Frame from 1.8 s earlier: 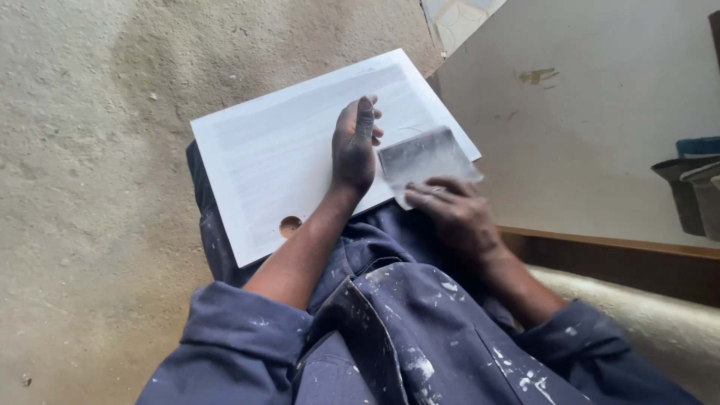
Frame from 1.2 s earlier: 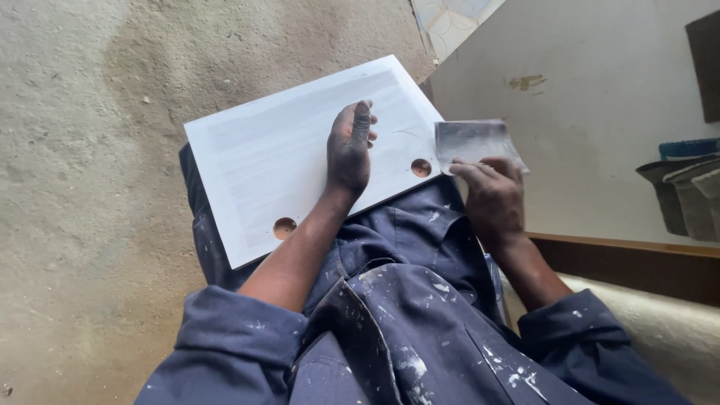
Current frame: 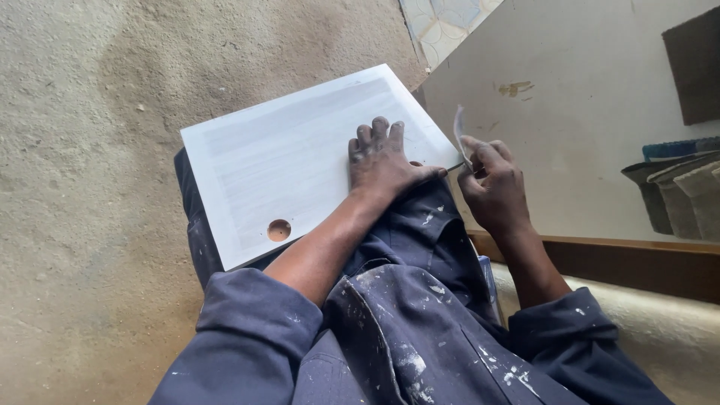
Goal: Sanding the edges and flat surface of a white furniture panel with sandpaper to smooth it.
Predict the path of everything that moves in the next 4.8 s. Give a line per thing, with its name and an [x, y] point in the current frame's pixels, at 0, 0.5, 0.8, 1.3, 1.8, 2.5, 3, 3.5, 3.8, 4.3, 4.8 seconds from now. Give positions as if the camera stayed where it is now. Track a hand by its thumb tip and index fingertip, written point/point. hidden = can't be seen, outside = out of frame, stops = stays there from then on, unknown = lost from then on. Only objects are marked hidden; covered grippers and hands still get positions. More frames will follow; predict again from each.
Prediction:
folded gray sandpaper: [465, 144] [463, 169] [469, 164] [459, 172] [485, 157] [430, 186] [446, 182] [463, 131] [472, 144] [369, 158] [368, 168]
left hand: [439, 168]/[399, 128] [421, 184]/[407, 135] [404, 166]/[406, 135] [391, 135]/[393, 121] [371, 117]/[379, 117] [362, 107]/[375, 118] [353, 103]/[373, 114] [425, 195]/[435, 165] [419, 203]/[413, 163] [281, 207]/[231, 182] [207, 213]/[217, 201]
right hand: [467, 167]/[466, 141] [436, 195]/[425, 185] [445, 191]/[435, 178] [425, 201]/[420, 192] [464, 165]/[454, 161] [390, 210]/[390, 210] [408, 203]/[408, 204] [470, 145]/[461, 136] [451, 167]/[439, 153] [348, 190]/[334, 176] [341, 198]/[327, 173]

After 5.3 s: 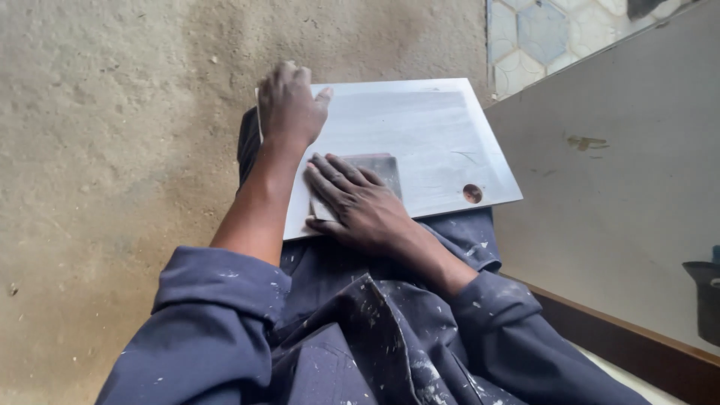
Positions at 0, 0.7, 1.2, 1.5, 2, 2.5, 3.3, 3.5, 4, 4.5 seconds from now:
white furniture panel: [382, 152] [377, 162] [372, 162] [379, 151] [388, 146] [386, 137] [391, 160] [383, 175] [379, 177] [372, 179]
folded gray sandpaper: [356, 187] [441, 128] [458, 133] [362, 148] [430, 145] [451, 170] [428, 121] [414, 158] [344, 146] [417, 139]
left hand: [327, 90]/[305, 79] [322, 71]/[316, 86] [341, 132]/[307, 107] [307, 168]/[280, 139] [359, 204]/[341, 164] [379, 175]/[393, 163] [361, 89]/[356, 95] [357, 132]/[352, 112] [298, 91]/[270, 95] [253, 90]/[255, 98]
right hand: [307, 228]/[308, 168] [398, 116]/[429, 101] [418, 125]/[422, 115] [333, 164]/[320, 133] [382, 150]/[393, 121] [418, 201]/[402, 149] [392, 150]/[384, 101] [379, 184]/[384, 140] [307, 151]/[316, 119] [382, 116]/[399, 113]

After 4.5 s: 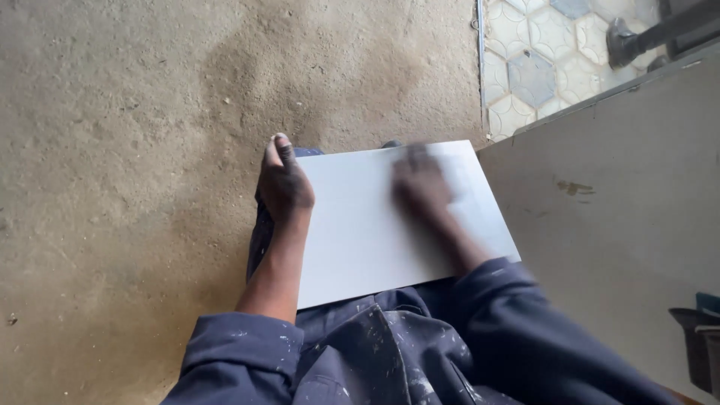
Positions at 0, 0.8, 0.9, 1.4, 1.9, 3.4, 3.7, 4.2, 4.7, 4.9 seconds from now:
white furniture panel: [385, 219] [392, 219] [387, 222] [389, 225] [383, 222] [370, 214] [388, 207] [383, 210] [377, 202] [378, 202]
folded gray sandpaper: [428, 180] [481, 179] [452, 193] [295, 180] [281, 192] [426, 217] [436, 210] [404, 180] [420, 173] [402, 172]
left hand: [278, 138]/[277, 141] [295, 148]/[291, 138] [361, 169]/[350, 144] [299, 179]/[277, 158] [319, 193]/[278, 164] [458, 229]/[447, 189] [400, 164]/[394, 147] [360, 144]/[351, 142] [305, 123]/[308, 130] [300, 116]/[305, 117]
right hand: [394, 158]/[410, 154] [462, 162]/[483, 154] [431, 190]/[440, 178] [465, 200]/[465, 182] [460, 196]/[460, 178] [479, 181]/[488, 165] [416, 199]/[429, 178] [365, 196]/[385, 165] [393, 166]/[401, 154] [371, 170]/[379, 150]

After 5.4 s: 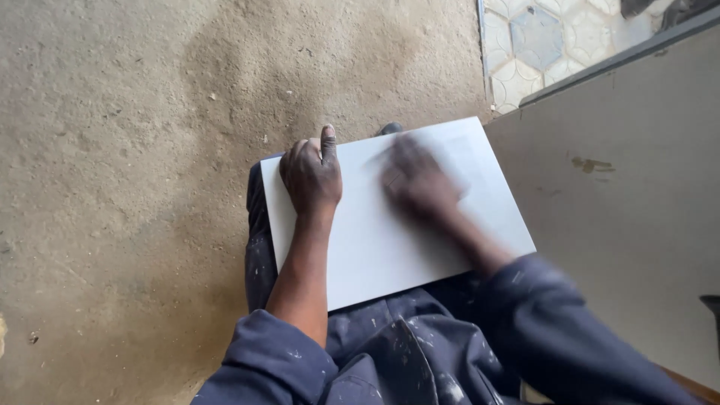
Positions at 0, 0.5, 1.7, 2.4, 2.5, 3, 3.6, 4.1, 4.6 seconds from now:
white furniture panel: [388, 211] [383, 206] [372, 211] [375, 219] [375, 219] [374, 220] [378, 216] [381, 207] [382, 211]
folded gray sandpaper: [423, 175] [406, 237] [443, 196] [447, 201] stops
left hand: [328, 131]/[324, 153] [352, 138]/[336, 141] [390, 172]/[352, 135] [420, 138]/[395, 144] [413, 134]/[394, 142] [424, 141]/[396, 142] [382, 146]/[388, 138] [381, 241]/[336, 201] [363, 248]/[313, 213]
right hand: [388, 183]/[396, 152] [379, 251]/[393, 224] [404, 190]/[424, 160] [418, 195]/[432, 166] [419, 196]/[431, 166] [420, 195]/[430, 166] [422, 192]/[430, 164] stops

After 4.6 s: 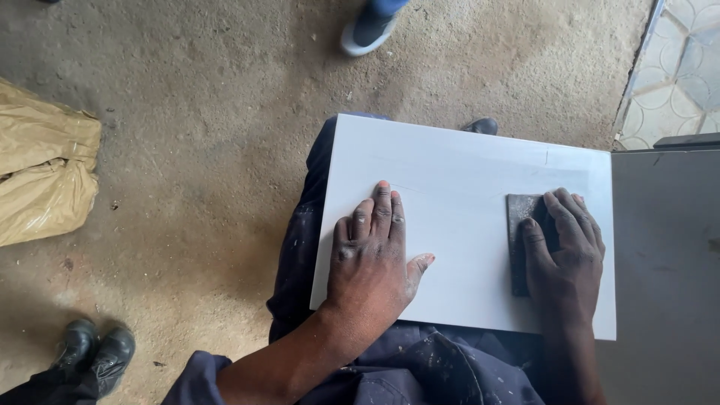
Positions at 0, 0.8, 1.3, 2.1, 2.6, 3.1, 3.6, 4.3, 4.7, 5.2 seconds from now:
white furniture panel: [468, 227] [465, 224] [465, 222] [495, 186] [511, 175] [506, 191] [512, 195] [496, 183] [498, 194] [500, 212]
folded gray sandpaper: [544, 245] [542, 244] [547, 241] [383, 212] [536, 191] [386, 220] [392, 208] [635, 225] [625, 220] [618, 222]
left hand: [430, 258]/[390, 200] [447, 257]/[411, 197] [430, 288]/[417, 216] [435, 115]/[424, 83] [434, 60]/[433, 57] [403, 1]/[428, 3] [323, 6]/[400, 4] [449, 136]/[426, 83] [457, 277]/[487, 221] [360, 270]/[381, 221]
right hand: [528, 226]/[547, 197] [526, 224]/[544, 197] [530, 221]/[549, 194] [326, 232]/[334, 175] [501, 197]/[531, 145] [329, 225]/[346, 161] [343, 203]/[375, 145] [611, 200]/[661, 181] [602, 200]/[651, 183] [592, 206]/[629, 179]

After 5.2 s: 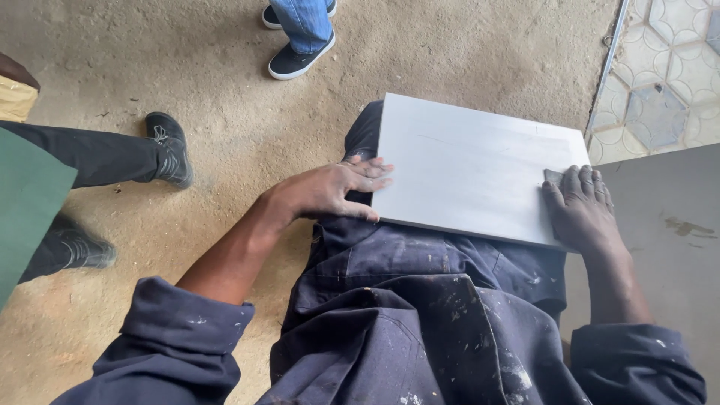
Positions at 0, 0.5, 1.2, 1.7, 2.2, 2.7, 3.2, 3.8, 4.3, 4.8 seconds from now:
white furniture panel: [488, 169] [490, 176] [482, 183] [482, 181] [481, 181] [480, 182] [473, 172] [475, 196] [474, 196] [465, 199]
folded gray sandpaper: [571, 200] [545, 201] [541, 207] [440, 197] [458, 173] [488, 159] [504, 199] [530, 216] [507, 225] [485, 212]
left hand: [374, 222]/[391, 186] [441, 159]/[418, 126] [430, 117]/[425, 113] [444, 106]/[443, 112] [449, 86]/[435, 101] [448, 86]/[432, 101] [460, 109]/[448, 106] [477, 133]/[452, 121] [512, 202]/[516, 172] [493, 190]/[499, 171]
right hand: [551, 185]/[576, 170] [523, 184]/[545, 167] [516, 188]/[539, 169] [392, 191]/[414, 159] [424, 150]/[441, 129] [451, 133]/[456, 129] [468, 190]/[488, 167] [490, 188]/[514, 168] [535, 184]/[539, 161] [532, 160]/[556, 152]

